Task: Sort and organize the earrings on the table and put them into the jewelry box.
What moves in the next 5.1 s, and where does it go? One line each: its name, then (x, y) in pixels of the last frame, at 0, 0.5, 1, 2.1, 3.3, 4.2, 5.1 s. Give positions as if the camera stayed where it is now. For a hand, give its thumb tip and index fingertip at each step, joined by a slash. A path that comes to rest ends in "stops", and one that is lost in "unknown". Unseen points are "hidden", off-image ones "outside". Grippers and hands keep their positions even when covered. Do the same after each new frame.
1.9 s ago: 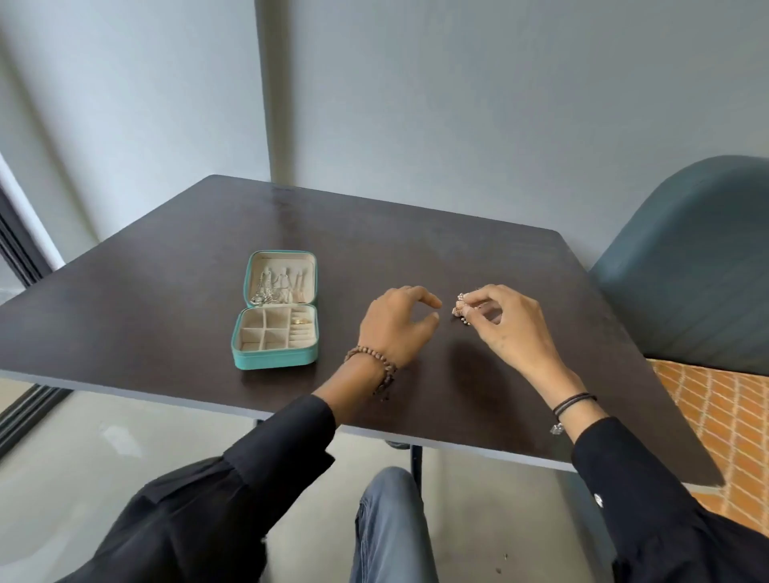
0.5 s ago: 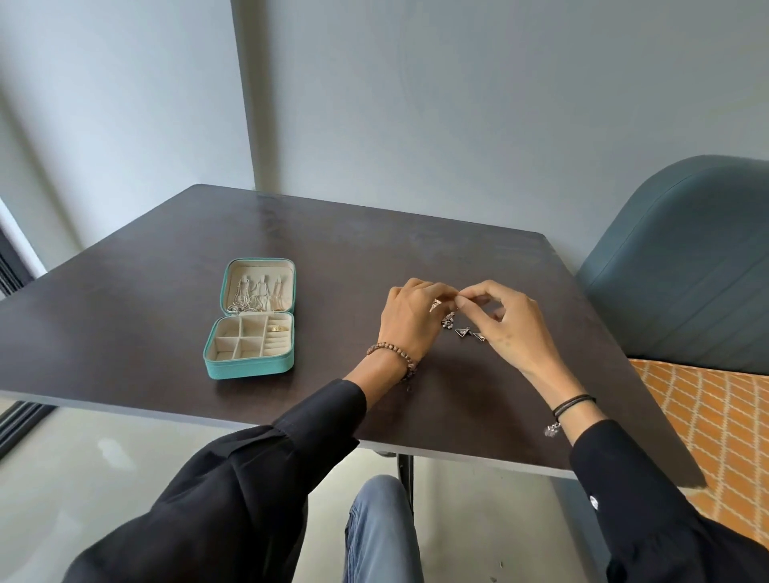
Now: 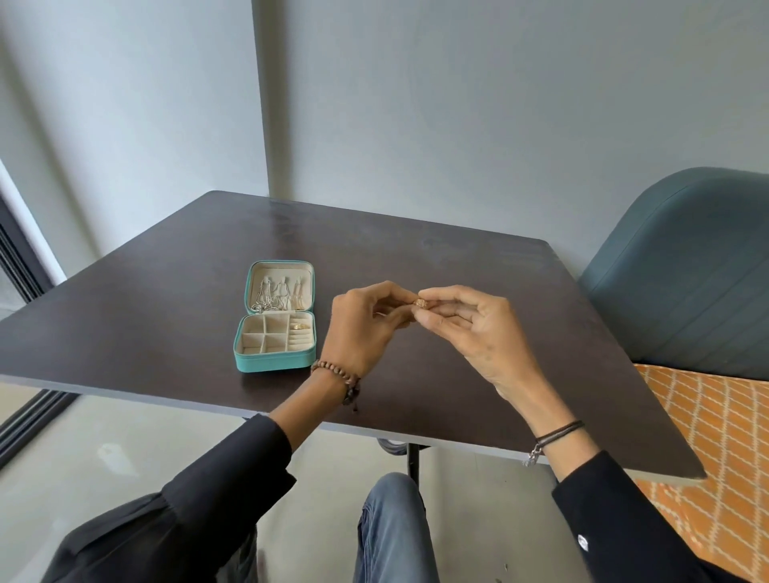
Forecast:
small gold earring: (421, 303) (378, 299) (318, 319) (298, 341) (320, 333) stops
small gold earring: hidden hidden (471, 298) (471, 298) (471, 298) (471, 298) (457, 307)
left hand: (415, 310)/(417, 303) (366, 305)/(368, 295) (308, 323)/(304, 295) (270, 342)/(248, 301) (286, 335)/(279, 308) (459, 307)/(465, 303) (463, 306)/(477, 301)
right hand: (420, 316)/(422, 298) (372, 313)/(378, 292) (318, 326)/(317, 314) (293, 341)/(291, 335) (324, 336)/(322, 325) (483, 314)/(483, 305) (482, 313)/(485, 314)

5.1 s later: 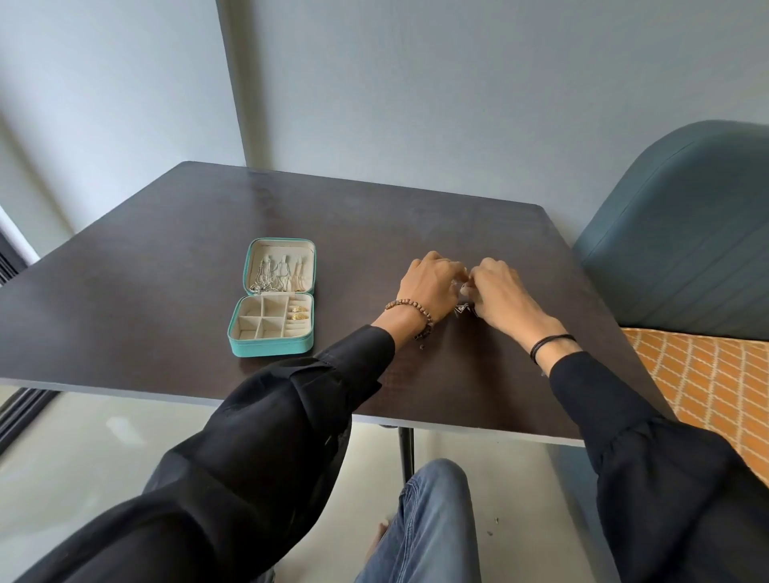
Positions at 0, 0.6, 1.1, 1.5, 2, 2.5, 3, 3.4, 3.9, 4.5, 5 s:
small gold earring: (444, 283) (429, 293) (371, 296) (355, 290) (324, 295) (298, 310) (302, 324) (299, 324) (304, 323) (299, 323) hidden
left hand: (451, 282)/(465, 276) (430, 301)/(427, 288) (361, 300)/(364, 292) (348, 295)/(343, 288) (311, 296)/(308, 289) (253, 314)/(240, 281) (253, 332)/(242, 296) (255, 334)/(241, 295) (253, 335)/(240, 294) (255, 333)/(241, 296) (281, 308)/(287, 301)
right hand: (471, 288)/(474, 289) (432, 289)/(426, 306) (365, 312)/(364, 301) (355, 300)/(360, 286) (318, 304)/(316, 291) (297, 319)/(295, 310) (301, 332)/(297, 321) (299, 329)/(293, 321) (306, 327)/(297, 316) (308, 331)/(299, 326) (320, 312)/(315, 308)

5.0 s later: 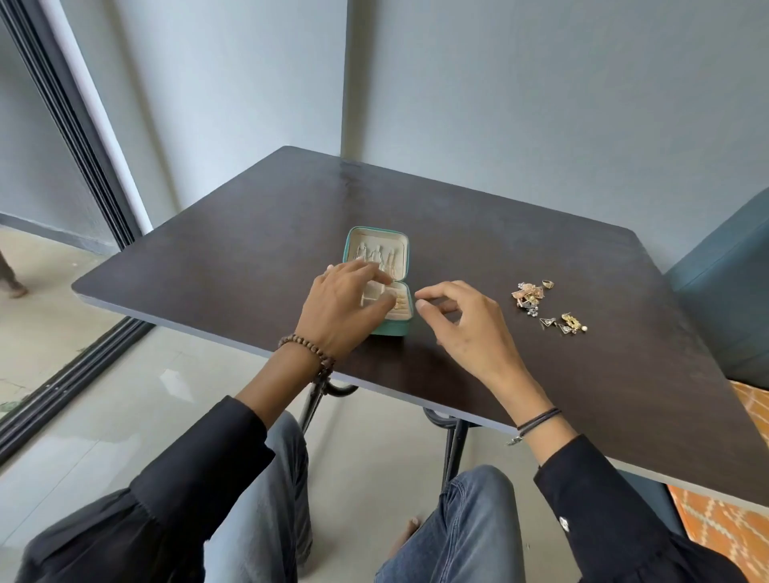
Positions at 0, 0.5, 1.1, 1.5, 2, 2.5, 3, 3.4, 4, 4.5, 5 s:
small gold earring: (548, 284) (549, 284) (551, 284) (548, 284) (542, 284) (515, 295) (489, 299) (447, 297) (399, 311) (384, 317) (383, 320)
left hand: (392, 292)/(391, 287) (519, 277)/(518, 280) (541, 278)/(548, 283) (550, 284)/(552, 281) (535, 288)/(530, 285) (503, 302)/(504, 299) (464, 294)/(471, 290) (431, 292)/(438, 288) (361, 309)/(355, 287) (363, 315)/(352, 287) (361, 315)/(351, 290)
right hand: (422, 301)/(416, 297) (538, 289)/(535, 284) (555, 290)/(551, 284) (557, 287)/(559, 287) (548, 286)/(545, 284) (515, 314)/(515, 290) (482, 317)/(493, 295) (450, 307)/(452, 291) (409, 315)/(409, 308) (393, 323)/(394, 314) (392, 316)/(383, 309)

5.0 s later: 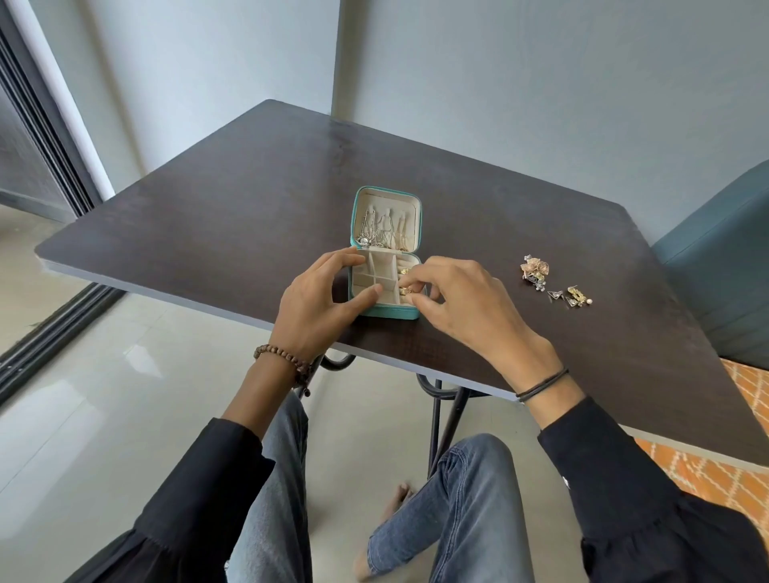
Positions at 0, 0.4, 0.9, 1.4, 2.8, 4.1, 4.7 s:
left hand: (380, 287)/(365, 259) (380, 287)/(365, 258) (380, 288)/(366, 259) (378, 286)/(366, 259) (495, 267)/(498, 263) (525, 268)/(535, 265) (530, 270)/(547, 253)
right hand: (411, 288)/(401, 281) (414, 283)/(404, 270) (429, 306)/(414, 292) (433, 298)/(427, 289) (508, 284)/(509, 276) (541, 276)/(532, 263) (546, 264)/(547, 255)

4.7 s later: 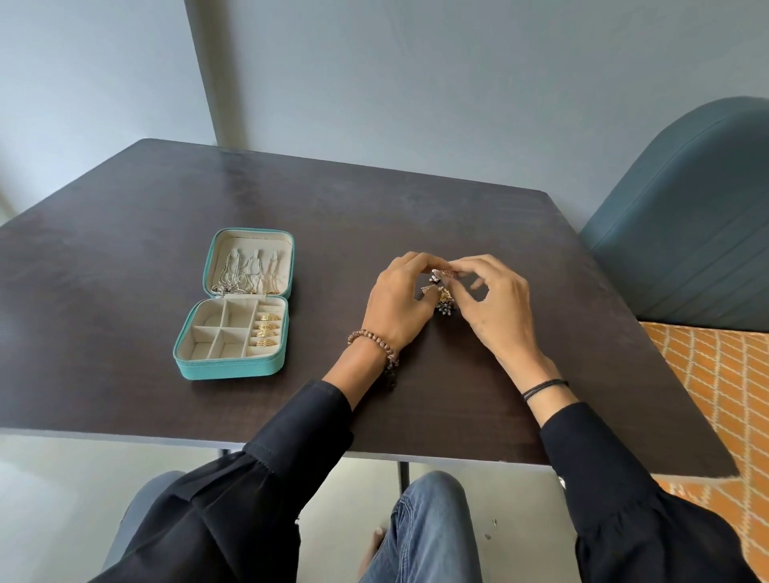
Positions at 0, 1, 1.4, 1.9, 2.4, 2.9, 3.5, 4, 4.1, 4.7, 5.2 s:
pink and rose-gold drop earring: hidden (399, 279) (406, 289) (408, 295) (407, 286) (392, 282) (364, 255) stops
pink and rose-gold drop earring: hidden hidden hidden (459, 278) (423, 287) (408, 279) (391, 262) (376, 257) (376, 253) stops
left hand: (432, 289)/(447, 268) (403, 278)/(400, 272) (410, 290)/(407, 285) (414, 294)/(408, 290) (416, 293)/(408, 286) (403, 281)/(391, 277) (364, 236)/(371, 236) (364, 233)/(365, 239) (368, 230)/(366, 236) (371, 237)/(372, 238) (384, 227)/(387, 238)
right hand: (448, 279)/(448, 269) (428, 289)/(429, 280) (435, 289)/(436, 297) (459, 275)/(462, 271) (427, 303)/(425, 284) (412, 278)/(415, 281) (396, 245)/(387, 242) (383, 246)/(378, 245) (382, 241)/(374, 241) (380, 237)/(372, 239) (412, 243)/(405, 246)

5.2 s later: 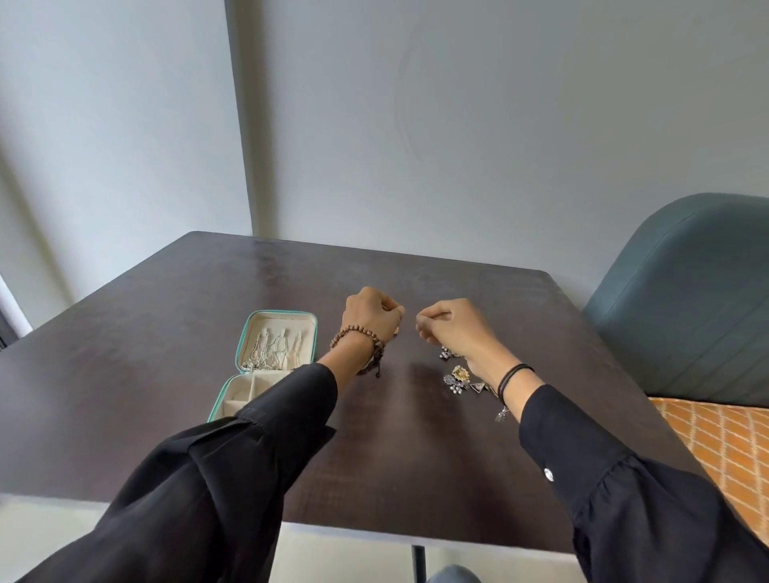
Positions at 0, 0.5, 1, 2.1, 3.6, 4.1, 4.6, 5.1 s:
small silver triangular earring: (477, 387) (477, 387) (477, 387) hidden (418, 386) hidden hidden hidden
small silver triangular earring: (503, 398) (503, 398) (503, 398) hidden (443, 382) hidden hidden hidden
left hand: (398, 309)/(401, 319) (464, 393)/(474, 375) (458, 401)/(461, 381) (477, 410)/(479, 403) (409, 359)/(426, 377) (402, 361)/(403, 358) (387, 343)/(389, 340) (420, 366)/(430, 363)
right hand: (424, 323)/(417, 326) (474, 388)/(472, 373) (489, 406)/(490, 378) (518, 402)/(513, 396) (451, 360)/(431, 370) (407, 357)/(404, 348) (404, 346)/(398, 343) (450, 363)/(443, 358)

